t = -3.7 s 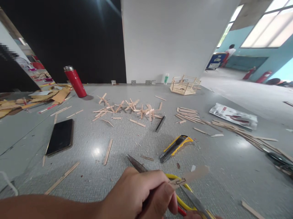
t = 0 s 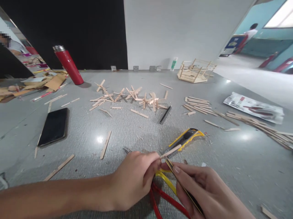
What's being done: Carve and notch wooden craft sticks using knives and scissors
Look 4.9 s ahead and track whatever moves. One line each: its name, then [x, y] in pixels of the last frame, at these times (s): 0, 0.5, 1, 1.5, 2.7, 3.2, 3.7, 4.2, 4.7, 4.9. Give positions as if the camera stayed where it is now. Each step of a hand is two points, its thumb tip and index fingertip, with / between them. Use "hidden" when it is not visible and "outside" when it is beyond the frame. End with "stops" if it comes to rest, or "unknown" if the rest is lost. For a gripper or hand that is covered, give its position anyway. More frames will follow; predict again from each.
notched wooden craft stick: [168, 153] [167, 153] [168, 154] [164, 151] [153, 134] [158, 140] [161, 146] [163, 151] [166, 153] [159, 147]
slim yellow-handled craft knife: hidden hidden hidden [173, 171] [170, 184] [177, 185] [185, 186] [184, 183] [181, 181] [181, 179]
red and yellow scissors: [155, 180] [155, 180] [155, 180] [155, 175] [149, 161] [155, 169] stops
left hand: [161, 161]/[155, 176] [160, 161]/[157, 177] [161, 161]/[153, 176] [160, 157]/[152, 173] [152, 143]/[150, 157] [157, 147]/[157, 164] [159, 155]/[151, 172] [156, 163]/[152, 176] [159, 164]/[154, 176] [157, 157]/[149, 172]

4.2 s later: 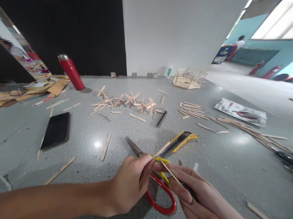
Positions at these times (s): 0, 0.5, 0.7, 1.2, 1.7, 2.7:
slim yellow-handled craft knife: [176, 179] [174, 178] [174, 177] [172, 183] [174, 184] [169, 179]
right hand: [172, 166]/[180, 197] [168, 164]/[174, 187] [167, 162]/[166, 178] [161, 163]/[164, 197] [158, 163]/[166, 195] [158, 163]/[169, 197]

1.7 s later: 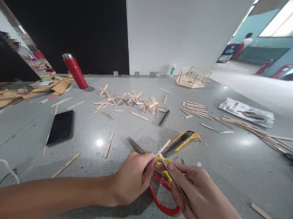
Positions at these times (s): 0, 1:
slim yellow-handled craft knife: [176, 182] [172, 177]

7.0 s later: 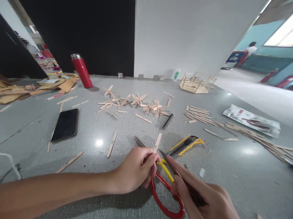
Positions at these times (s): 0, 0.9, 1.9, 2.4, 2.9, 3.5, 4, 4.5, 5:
notched wooden craft stick: [156, 146] [162, 151] [163, 150] [163, 152] [163, 153] [160, 150] [163, 150] [162, 153] [162, 155]
slim yellow-handled craft knife: [179, 176] [175, 174] [175, 168] [174, 168] [184, 176] [177, 173] [181, 175] [172, 163] [179, 173]
left hand: [158, 152]/[160, 166] [161, 158]/[152, 173] [161, 156]/[158, 172] [160, 159]/[154, 174] [158, 156]/[155, 171] [159, 155]/[157, 169] [159, 155]/[157, 170] [158, 155]/[151, 171] [157, 160]/[153, 172]
right hand: [174, 177]/[165, 159] [173, 173]/[164, 160] [172, 170]/[165, 158] [171, 168]/[163, 158] [185, 170]/[171, 164] [175, 174]/[168, 162] [183, 182]/[169, 158] [196, 198]/[169, 160] [176, 169]/[165, 157]

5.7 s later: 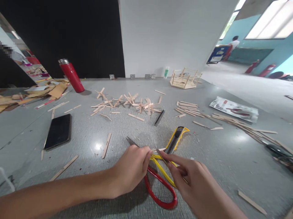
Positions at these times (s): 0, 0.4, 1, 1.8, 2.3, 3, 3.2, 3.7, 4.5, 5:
slim yellow-handled craft knife: [173, 167] [166, 158] [168, 162] [172, 167] [168, 166] [168, 164] [167, 162] [167, 164] [165, 164] [164, 162]
left hand: [151, 151]/[148, 167] [151, 152]/[147, 165] [152, 149]/[147, 164] [153, 153]/[146, 166] [154, 155]/[155, 170] [154, 152]/[151, 167] [154, 152]/[151, 167] [152, 156]/[148, 170] stops
right hand: [167, 161]/[158, 155] [165, 158]/[157, 153] [165, 156]/[160, 154] [162, 164]/[153, 157] [162, 163]/[155, 155] [167, 166]/[159, 153] [166, 165]/[158, 154] [164, 164]/[156, 156] [161, 165]/[154, 155] [162, 161]/[154, 152]

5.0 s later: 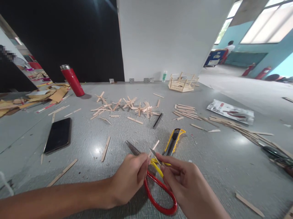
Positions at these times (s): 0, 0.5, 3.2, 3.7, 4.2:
notched wooden craft stick: [152, 150] [145, 145] [150, 161] [147, 159] [148, 159]
slim yellow-handled craft knife: [162, 165] [166, 169] hidden hidden [163, 186]
left hand: [151, 159]/[146, 173] [145, 148]/[147, 161] [161, 180]/[159, 180] [159, 173]/[159, 177] [159, 171]/[159, 176]
right hand: [160, 164]/[153, 155] [163, 169]/[156, 158] unknown

